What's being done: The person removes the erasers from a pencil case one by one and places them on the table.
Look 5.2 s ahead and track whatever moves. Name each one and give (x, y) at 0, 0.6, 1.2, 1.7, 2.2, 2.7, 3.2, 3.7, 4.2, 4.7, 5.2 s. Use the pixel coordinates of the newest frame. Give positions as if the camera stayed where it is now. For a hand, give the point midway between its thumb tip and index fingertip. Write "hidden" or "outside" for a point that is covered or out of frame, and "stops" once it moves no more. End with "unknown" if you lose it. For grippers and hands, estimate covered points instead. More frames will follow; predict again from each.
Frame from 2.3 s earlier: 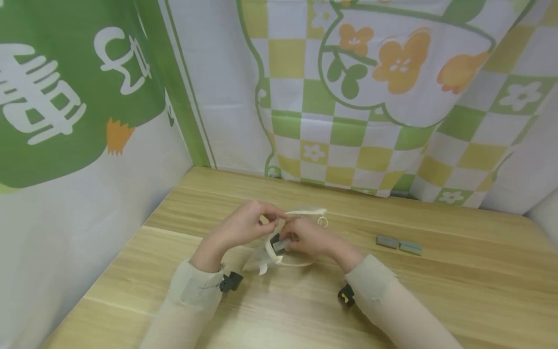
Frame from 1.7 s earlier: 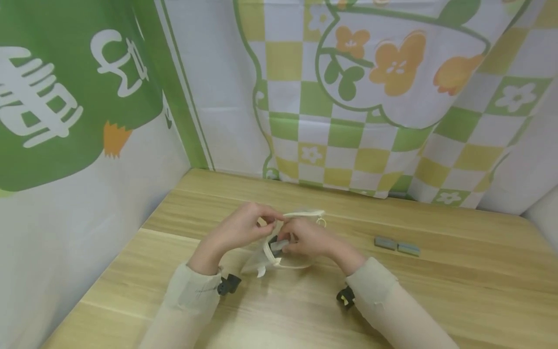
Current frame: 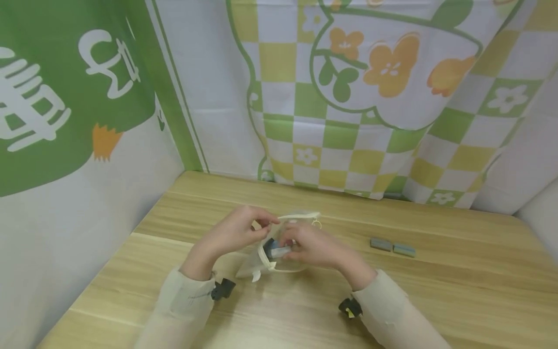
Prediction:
white eraser: (281, 252) (286, 254) (291, 254) (296, 255) (304, 255) (317, 254) (326, 254) (333, 254) (342, 255) (351, 253) (363, 251)
right hand: (274, 252) (279, 254) (283, 254) (287, 255) (297, 256) (308, 256) (317, 256) (325, 255) (332, 257) (342, 255) (352, 253)

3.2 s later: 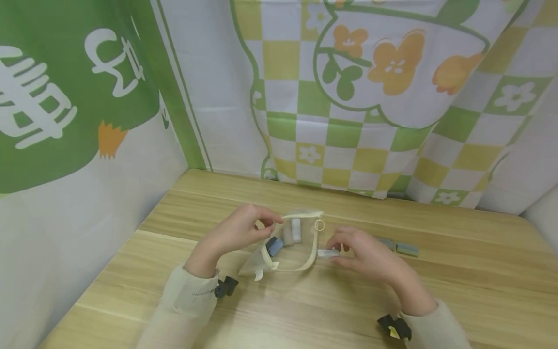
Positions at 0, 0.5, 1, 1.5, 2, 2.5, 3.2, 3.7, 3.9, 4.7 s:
white eraser: (329, 253) (335, 253) (345, 255) (354, 252) (366, 250) (376, 250) (385, 253) (387, 256) (386, 257) (384, 261)
right hand: (320, 254) (327, 254) (335, 255) (345, 254) (355, 252) (364, 251) (375, 253) (376, 255) (375, 257) (374, 262)

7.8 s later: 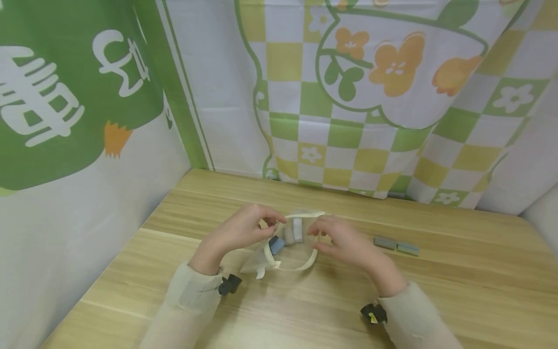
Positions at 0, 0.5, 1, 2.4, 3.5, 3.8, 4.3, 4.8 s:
pinkish-gray eraser: (289, 233) (289, 233) (289, 233) (289, 234) (289, 237) (289, 239) (290, 242) (289, 244)
right hand: (302, 238) (293, 240) (287, 238) (281, 233) (283, 237) (283, 238) stops

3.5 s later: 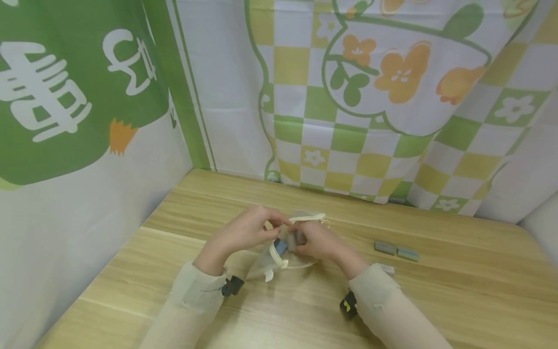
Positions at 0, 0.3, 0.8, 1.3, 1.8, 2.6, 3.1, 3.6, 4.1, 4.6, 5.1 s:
pinkish-gray eraser: (291, 239) (291, 241) (292, 244) (291, 246) (291, 247) (295, 250) (296, 254) (300, 255) (306, 256) (311, 258) (319, 257)
right hand: (284, 239) (284, 240) (283, 243) (284, 243) (285, 244) (288, 248) (288, 250) (293, 252) (297, 252) (301, 255) (310, 255)

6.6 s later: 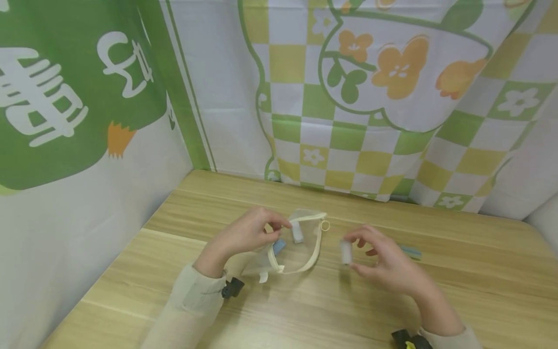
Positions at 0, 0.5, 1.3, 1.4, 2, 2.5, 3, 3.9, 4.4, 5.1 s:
pinkish-gray eraser: (347, 253) (360, 251) (391, 256) (394, 256) (402, 257) (407, 259) (406, 264) (408, 267) stops
right hand: (337, 251) (350, 249) (378, 254) (382, 255) (391, 254) (396, 257) (396, 262) (396, 266) stops

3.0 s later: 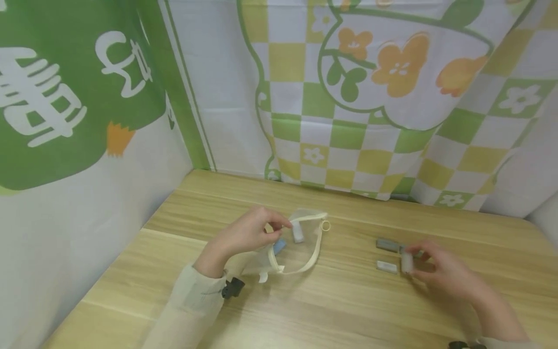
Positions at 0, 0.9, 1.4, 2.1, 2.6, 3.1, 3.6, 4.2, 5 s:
right hand: (397, 261) (397, 265) (398, 267) (400, 266) (392, 249) (356, 239) (324, 237) (296, 238) (286, 240)

